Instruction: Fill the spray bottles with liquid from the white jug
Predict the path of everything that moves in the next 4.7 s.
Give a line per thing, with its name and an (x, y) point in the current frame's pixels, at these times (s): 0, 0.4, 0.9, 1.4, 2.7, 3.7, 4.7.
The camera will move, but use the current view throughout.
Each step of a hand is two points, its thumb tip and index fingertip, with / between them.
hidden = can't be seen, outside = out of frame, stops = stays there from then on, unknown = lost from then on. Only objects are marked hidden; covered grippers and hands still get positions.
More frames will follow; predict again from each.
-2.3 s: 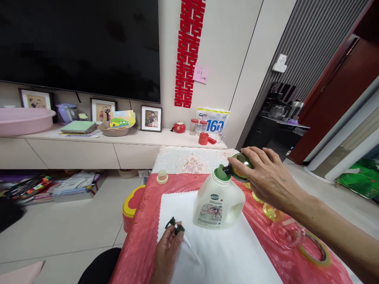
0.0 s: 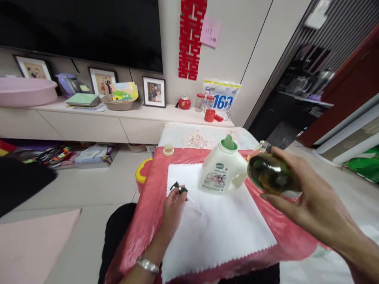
dark green round bottle: (271, 173) (237, 226) (224, 229) (217, 241) (214, 246) (213, 247) (210, 249)
black pump head with tube: (179, 189) (177, 191) (180, 201) (193, 213) (202, 219) (203, 217) (199, 220)
left hand: (187, 192)/(184, 189) (183, 192)/(180, 191) (189, 205)/(183, 199) (201, 221)/(196, 207) (207, 229)/(205, 214) (205, 227)/(203, 214) (208, 230)/(202, 216)
right hand: (266, 187)/(269, 153) (244, 239)/(236, 210) (234, 249)/(226, 214) (222, 256)/(221, 220) (215, 261)/(222, 222) (212, 263)/(221, 223) (213, 267)/(219, 223)

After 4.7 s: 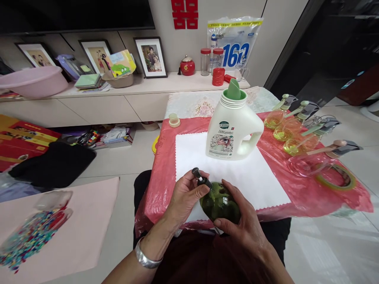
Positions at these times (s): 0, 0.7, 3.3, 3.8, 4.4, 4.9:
dark green round bottle: (220, 204) (221, 202) (186, 107) stops
black pump head with tube: (201, 177) (200, 174) (184, 92) stops
clear pink spray bottle: (304, 164) (304, 164) (304, 164) (304, 164) (287, 170) (271, 175)
gray and pink trigger spray head: (345, 147) (345, 147) (345, 147) (345, 147) (329, 154) (315, 161)
left hand: (210, 186)/(206, 175) (209, 184)/(201, 168) (192, 144)/(194, 140) (199, 180)/(203, 175) stops
right hand: (216, 216)/(224, 181) (216, 214)/(225, 180) (233, 182)/(234, 189) (313, 173)/(338, 173) unknown

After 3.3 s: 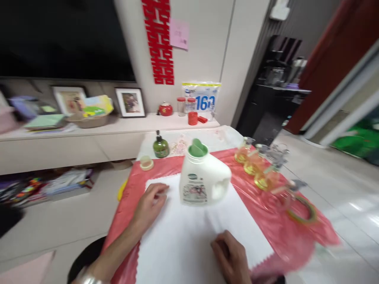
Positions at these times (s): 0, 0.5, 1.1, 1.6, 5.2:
clear pink spray bottle: (277, 199) (277, 199) (264, 211) (251, 224) hidden
gray and pink trigger spray head: (296, 185) (296, 185) (288, 197) (281, 210) hidden
left hand: (166, 194)/(169, 188) (175, 246)/(180, 235) stops
right hand: (215, 242)/(218, 252) (287, 216)/(307, 211) unknown

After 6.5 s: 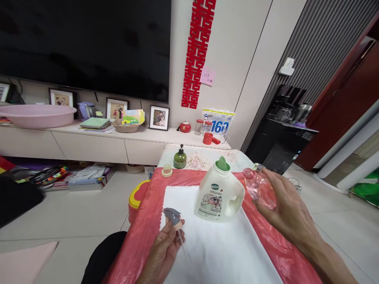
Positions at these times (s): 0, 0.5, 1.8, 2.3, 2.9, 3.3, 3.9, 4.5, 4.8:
clear pink spray bottle: (259, 188) (244, 169) (242, 164) (242, 162) (241, 159) (241, 157) (241, 155) (258, 238) (240, 279)
gray and pink trigger spray head: (174, 217) (173, 217) (173, 216) (173, 216) (172, 217) (173, 216) (173, 217) (170, 216) (165, 211)
left hand: (177, 227)/(177, 218) (176, 227)/(177, 218) (176, 226)/(177, 218) (176, 228)/(177, 219) (177, 227)/(177, 218) (176, 226)/(177, 218) (177, 227)/(176, 217) (177, 224)/(175, 216) (172, 219)/(172, 213)
right hand: (261, 194)/(263, 169) (254, 177)/(245, 156) (257, 170)/(239, 153) (258, 167)/(238, 152) (259, 163)/(237, 150) (260, 158)/(236, 148) (251, 157)/(234, 151) (255, 244)/(255, 209) outside/(239, 256)

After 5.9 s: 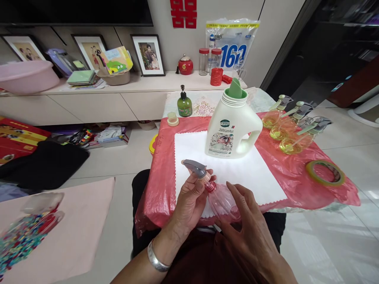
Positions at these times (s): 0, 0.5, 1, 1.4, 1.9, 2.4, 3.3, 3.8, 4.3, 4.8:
clear pink spray bottle: (223, 202) (224, 203) (225, 204) (226, 204) (224, 203) (224, 205) (221, 206) (221, 207) (225, 223) (221, 213)
gray and pink trigger spray head: (196, 168) (199, 171) (200, 171) (202, 171) (202, 171) (203, 167) (205, 166) (204, 167) stops
left hand: (205, 183)/(204, 169) (208, 184)/(206, 171) (208, 185)/(207, 172) (209, 186)/(209, 174) (206, 181)/(208, 173) (209, 183)/(208, 173) (209, 184)/(210, 176) stops
right hand: (222, 212)/(228, 184) (223, 212)/(228, 184) (222, 215)/(229, 186) (224, 215)/(232, 187) (222, 214)/(230, 187) (222, 217)/(230, 188) (222, 216)/(227, 188) (219, 218)/(226, 187) (236, 212)/(216, 196) (223, 219)/(221, 188)

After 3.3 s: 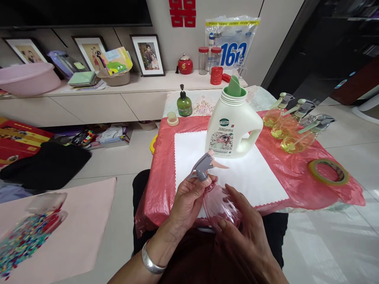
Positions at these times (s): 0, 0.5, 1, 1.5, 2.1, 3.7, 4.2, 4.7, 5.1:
clear pink spray bottle: (220, 207) (220, 208) (224, 224) (219, 213) (222, 196) (203, 99) stops
gray and pink trigger spray head: (203, 166) (201, 167) (201, 169) (201, 168) (209, 160) (204, 82) (205, 85) stops
left hand: (208, 184)/(209, 175) (208, 182)/(205, 175) (206, 190)/(206, 174) (209, 183)/(207, 177) (216, 189)/(215, 176) (208, 105)/(203, 96) (204, 109)/(198, 97) (194, 153)/(197, 144) (193, 176)/(190, 164)
right hand: (221, 216)/(227, 188) (219, 218)/(226, 187) (235, 213)/(216, 196) (222, 219)/(221, 188) (219, 211)/(232, 180) unknown

